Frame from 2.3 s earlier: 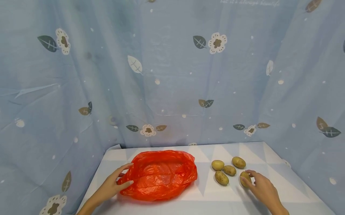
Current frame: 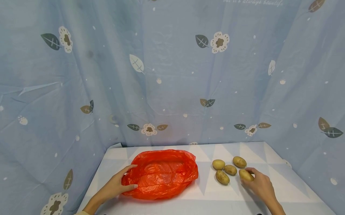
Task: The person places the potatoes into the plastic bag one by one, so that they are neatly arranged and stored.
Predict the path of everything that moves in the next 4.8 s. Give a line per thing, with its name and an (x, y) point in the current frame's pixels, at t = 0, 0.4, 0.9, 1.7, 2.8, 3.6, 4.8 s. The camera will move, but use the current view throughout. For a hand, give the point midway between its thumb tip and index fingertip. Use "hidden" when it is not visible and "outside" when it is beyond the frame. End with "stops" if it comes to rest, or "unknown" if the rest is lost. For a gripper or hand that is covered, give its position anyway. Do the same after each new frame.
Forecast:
smooth oblong yellow potato: (246, 176) (244, 173) (238, 169) (227, 166) (207, 162) (192, 161) (169, 162)
right hand: (242, 175) (240, 173) (234, 169) (222, 166) (202, 162) (187, 161) (164, 163)

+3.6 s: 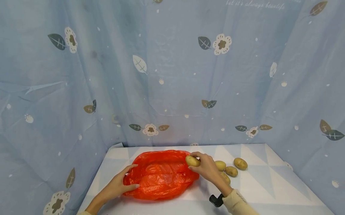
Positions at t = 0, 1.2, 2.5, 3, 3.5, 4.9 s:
smooth oblong yellow potato: (193, 161) (170, 162) (156, 167) stops
right hand: (188, 162) (165, 164) (151, 168) (151, 169) (152, 167) (195, 157)

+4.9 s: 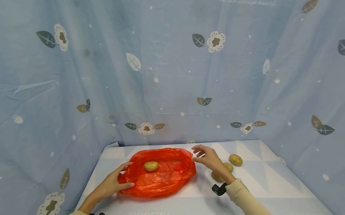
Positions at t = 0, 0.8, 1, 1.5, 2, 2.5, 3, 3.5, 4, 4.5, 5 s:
blotchy yellow-brown potato: (217, 177) (217, 177) (217, 177) (217, 177) (218, 174) (219, 174) (219, 175) (216, 171) (213, 168) (209, 166) (205, 164)
right hand: (191, 155) (213, 163) (216, 165) (218, 172) (216, 175) (216, 175) (216, 176) (214, 172) (211, 169) (207, 167) (203, 165)

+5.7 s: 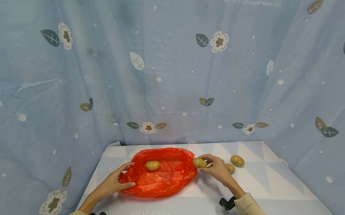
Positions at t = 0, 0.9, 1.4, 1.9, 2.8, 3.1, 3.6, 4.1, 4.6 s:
blotchy yellow-brown potato: (200, 163) (186, 162) (179, 161) (175, 161) (169, 161) stops
right hand: (197, 165) (183, 163) (176, 162) (171, 163) (166, 162) (165, 163) (165, 164) (168, 161) (185, 153)

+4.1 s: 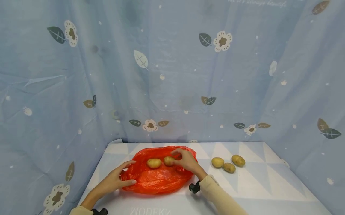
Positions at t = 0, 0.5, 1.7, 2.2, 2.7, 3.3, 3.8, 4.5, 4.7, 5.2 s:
plump oval yellow-brown potato: (238, 161) (238, 161) (238, 161) (238, 161) (239, 160) (239, 160) (238, 160) (239, 156) (238, 156) (232, 155)
right hand: (169, 159) (186, 151) (229, 154) (236, 158) (238, 160) (237, 159) (236, 160) (237, 157) (235, 156) (229, 155)

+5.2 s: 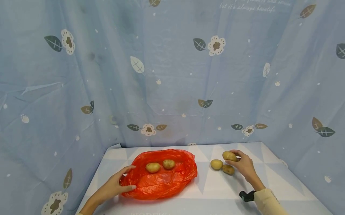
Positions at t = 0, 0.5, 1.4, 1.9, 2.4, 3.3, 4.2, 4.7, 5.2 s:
plump oval yellow-brown potato: (230, 156) (222, 156) (209, 157) (201, 159) (192, 160) (177, 165) (164, 170) (158, 173) (152, 177)
right hand: (227, 156) (220, 156) (206, 158) (198, 160) (189, 162) (173, 166) (159, 171) (153, 174) (148, 179)

